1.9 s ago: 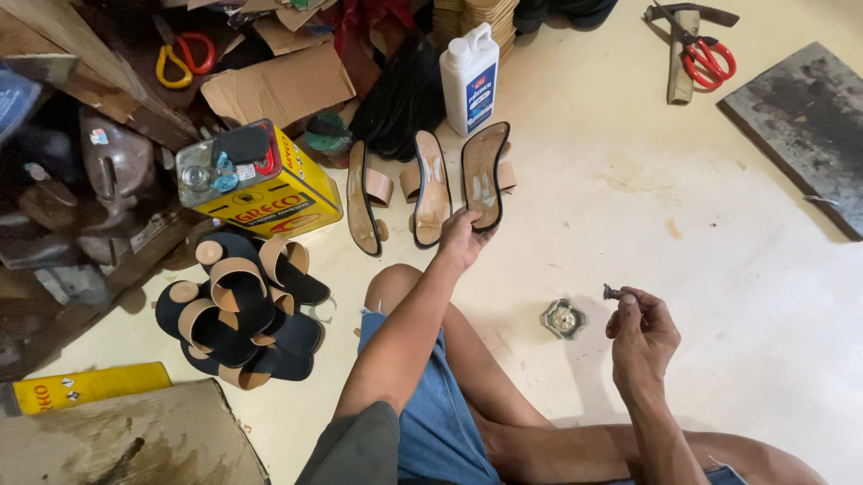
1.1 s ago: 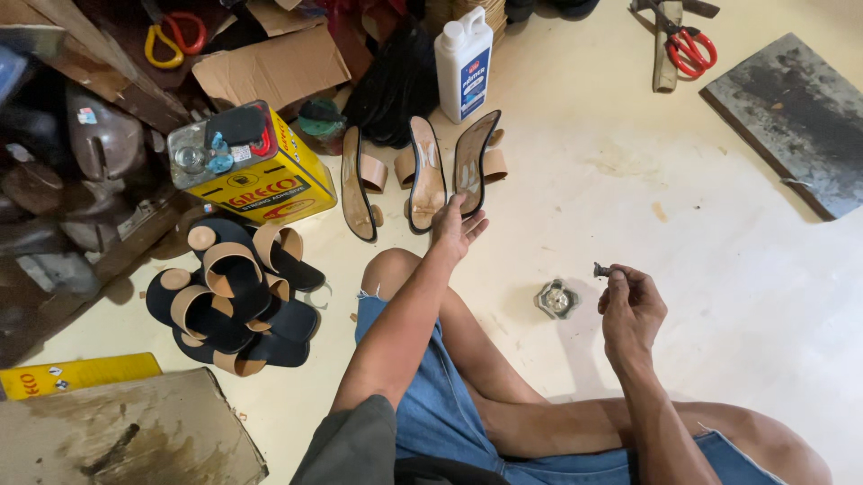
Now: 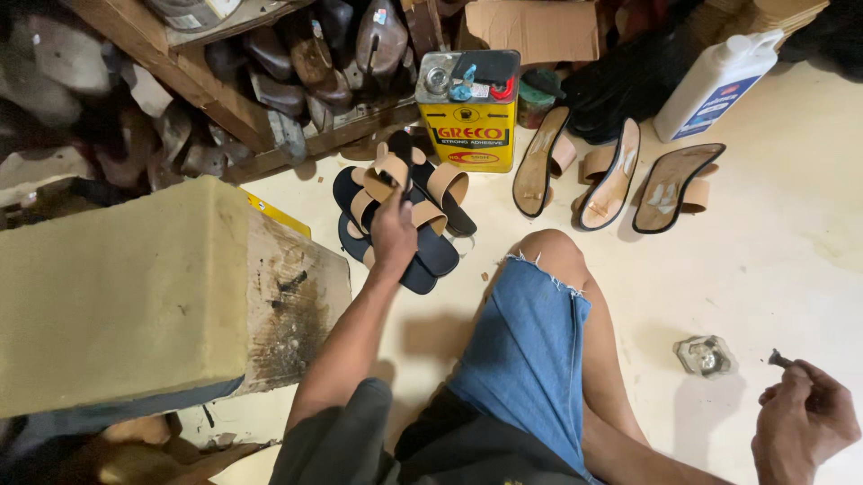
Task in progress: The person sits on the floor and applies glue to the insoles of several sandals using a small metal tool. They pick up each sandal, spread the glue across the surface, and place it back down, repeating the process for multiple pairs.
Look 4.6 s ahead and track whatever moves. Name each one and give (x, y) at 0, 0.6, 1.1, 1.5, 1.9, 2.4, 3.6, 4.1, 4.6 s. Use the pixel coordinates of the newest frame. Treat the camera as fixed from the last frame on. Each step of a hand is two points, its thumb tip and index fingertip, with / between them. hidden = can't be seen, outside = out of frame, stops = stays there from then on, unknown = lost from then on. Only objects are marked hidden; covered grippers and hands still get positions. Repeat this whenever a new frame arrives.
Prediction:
small metal glue applicator: (782, 361) (728, 359) (731, 362) (723, 366) (757, 357) (751, 371) (809, 362) (782, 365) (720, 369)
black sandal with tan strap: (394, 178) (533, 292) (559, 283) (598, 312) (672, 350) (706, 368) (706, 375) (713, 367) (706, 354)
left hand: (412, 209)/(401, 188) (514, 351)/(522, 317) (566, 318)/(576, 290) (584, 286)/(607, 297) (663, 316)/(670, 327) (704, 341)/(726, 331) (686, 359)/(720, 354) (696, 329)/(717, 330) (676, 302)/(680, 316)
right hand: (800, 371)/(797, 366) (742, 363)/(750, 357) (733, 369)/(734, 368) (733, 370)/(734, 370) (777, 363)/(781, 359) (762, 369)/(768, 367) (835, 371)/(832, 371) (797, 372)/(799, 375) (745, 365)/(746, 373)

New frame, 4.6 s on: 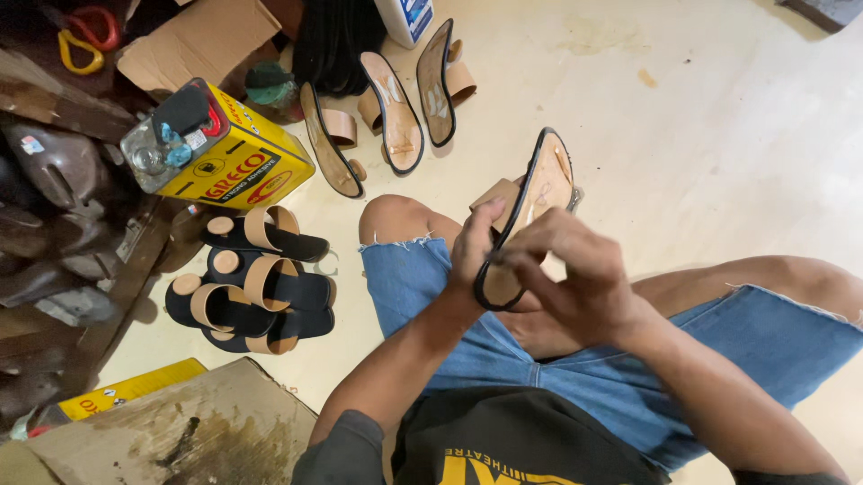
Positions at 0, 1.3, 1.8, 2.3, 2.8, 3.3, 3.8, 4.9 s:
small metal glue applicator: (496, 256) (568, 195) (520, 173) (513, 223) (521, 213) (516, 245) hidden (484, 231)
black sandal with tan strap: (530, 216) (518, 206) (520, 220) (523, 238) (527, 258) (521, 282) (510, 271) (475, 273)
left hand: (478, 195)/(496, 199) (511, 230)/(528, 209) (526, 244)/(529, 248) (516, 255)/(527, 237) (513, 264)/(527, 219) (504, 266)/(522, 214) (498, 248)/(506, 213) (464, 222)/(464, 205)
right hand: (511, 236)/(513, 245) (582, 193)/(582, 199) (548, 163)/(545, 166) (537, 199)/(532, 199) (541, 209)/(534, 211) (548, 252)/(521, 230) (525, 271)/(510, 270) (493, 233)/(491, 228)

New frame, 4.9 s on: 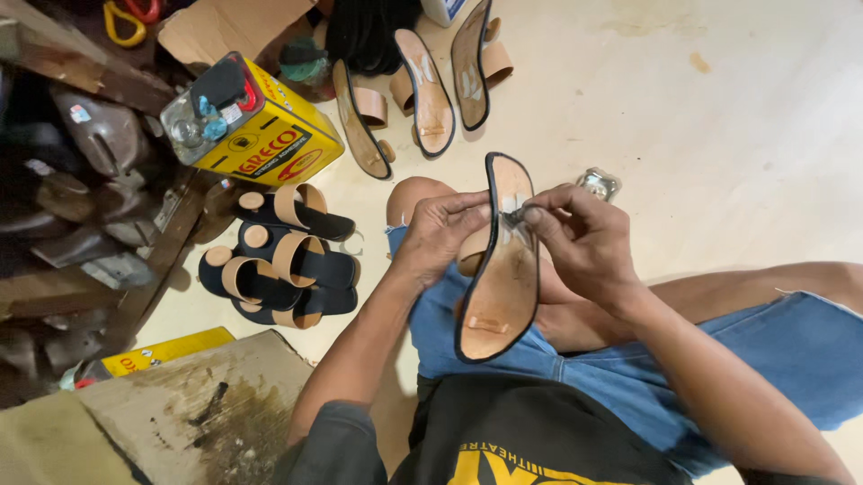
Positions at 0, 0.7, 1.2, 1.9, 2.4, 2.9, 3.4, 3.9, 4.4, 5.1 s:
small metal glue applicator: (515, 216) (463, 222) (466, 267) (506, 236) (499, 257) (531, 216) (525, 214) (496, 225) (472, 235) (468, 267)
black sandal with tan strap: (502, 259) (456, 268) (485, 244) (516, 238) (520, 239) (519, 248) (520, 249) (493, 278) (450, 257) (504, 280)
left hand: (493, 206)/(494, 189) (448, 321)/(445, 281) (454, 281)/(461, 246) (492, 248)/(508, 208) (504, 247)/(524, 207) (501, 244)/(524, 210) (496, 243)/(517, 208) (476, 239)/(491, 252) (417, 236)/(420, 222) (508, 225)/(510, 195)
right hand: (524, 218)/(523, 213) (475, 219)/(474, 222) (476, 253)/(474, 252) (512, 249)/(513, 259) (509, 264)/(508, 272) (549, 211)/(549, 215) (547, 201)/(545, 203) (501, 289)/(489, 298) (484, 228)/(484, 230) (482, 253)/(481, 259)

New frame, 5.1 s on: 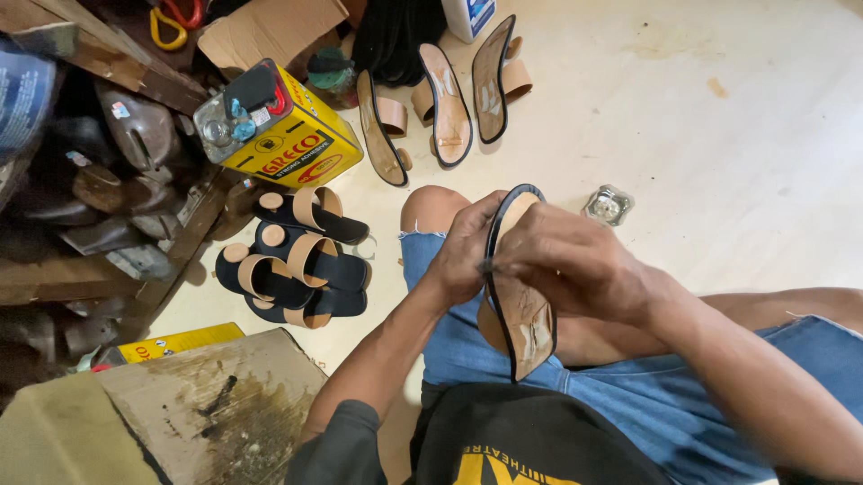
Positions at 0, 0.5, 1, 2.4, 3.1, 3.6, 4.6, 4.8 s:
small metal glue applicator: (487, 265) (481, 291) (549, 189) (548, 214) (562, 221) (733, 152) (645, 165) (645, 165)
black sandal with tan strap: (518, 286) (521, 283) (540, 274) (497, 228) (480, 219) (487, 120) (575, 6) (576, 12)
left hand: (525, 231)/(527, 203) (518, 213)/(530, 210) (535, 229)/(547, 219) (439, 228)/(448, 186) (426, 234)/(429, 193) (437, 133)/(430, 106) (555, 26)/(550, 12) (560, 39)/(552, 23)
right hand: (502, 252)/(500, 259) (512, 300)/(485, 300) (567, 180)/(568, 184) (567, 211)/(566, 209) (573, 225)/(575, 229) (751, 148)/(748, 163) (660, 161)/(652, 171) (659, 162)/(650, 171)

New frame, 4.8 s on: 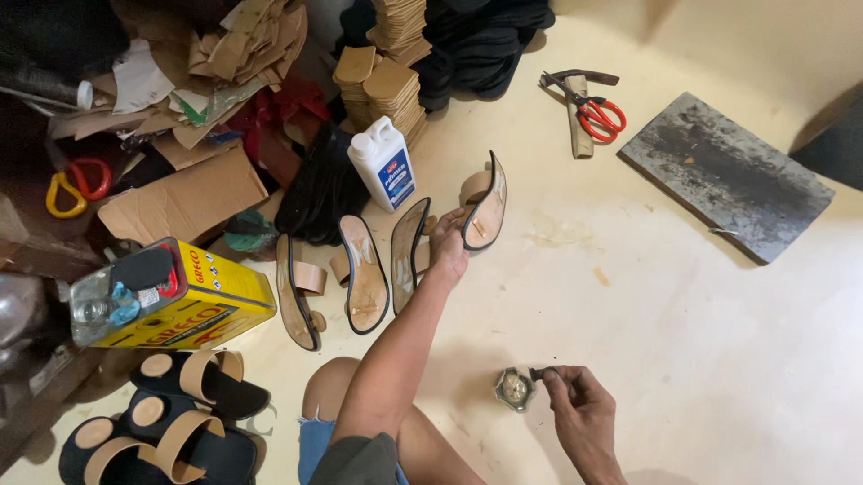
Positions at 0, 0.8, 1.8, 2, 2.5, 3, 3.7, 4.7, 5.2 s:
small metal glue applicator: (538, 373) (537, 380) (526, 387) (523, 382) (521, 382) (528, 388) outside outside outside
black sandal with tan strap: (483, 203) (465, 231) stops
black sandal with tan strap: (121, 458) (121, 458) (172, 454) (248, 483) (307, 459) (392, 431) (438, 469) outside (451, 444)
left hand: (470, 223)/(463, 210) (405, 311)/(414, 321) outside/(189, 458) outside outside/(314, 474) (360, 434)/(389, 434) outside/(440, 451) outside (411, 467)/(432, 457)
right hand: (550, 372)/(543, 379) (553, 372)/(548, 379) (538, 388)/(542, 381) (531, 382)/(531, 376) (528, 384)/(528, 380) (531, 386)/(531, 382) outside outside outside

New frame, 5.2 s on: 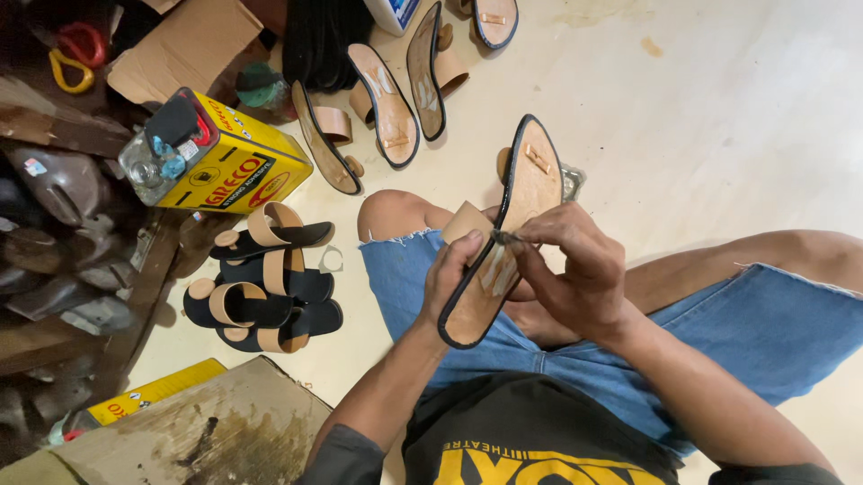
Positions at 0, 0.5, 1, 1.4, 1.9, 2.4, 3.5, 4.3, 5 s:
small metal glue applicator: (504, 237) (480, 272) (474, 275) (467, 264) (525, 197) (469, 228) (474, 251) (475, 240) (409, 263)
black sandal with tan strap: (506, 232) (515, 211) (524, 217) (520, 225) (493, 222) (494, 242) (510, 282) (502, 285) (401, 295)
left hand: (472, 241)/(490, 233) (479, 188)/(501, 193) (492, 204)/(510, 202) (507, 216)/(519, 202) (493, 258)/(492, 239) (495, 269)/(507, 256) (476, 272)/(486, 225) (476, 242)/(483, 219) (358, 296)/(351, 286)
right hand: (510, 248)/(508, 250) (496, 263)/(497, 262) (489, 266)/(486, 270) (472, 287)/(480, 283) (547, 195)/(550, 202) (482, 216)/(487, 215) (491, 250)/(484, 253) (493, 241)/(494, 245) (416, 259)/(417, 262)

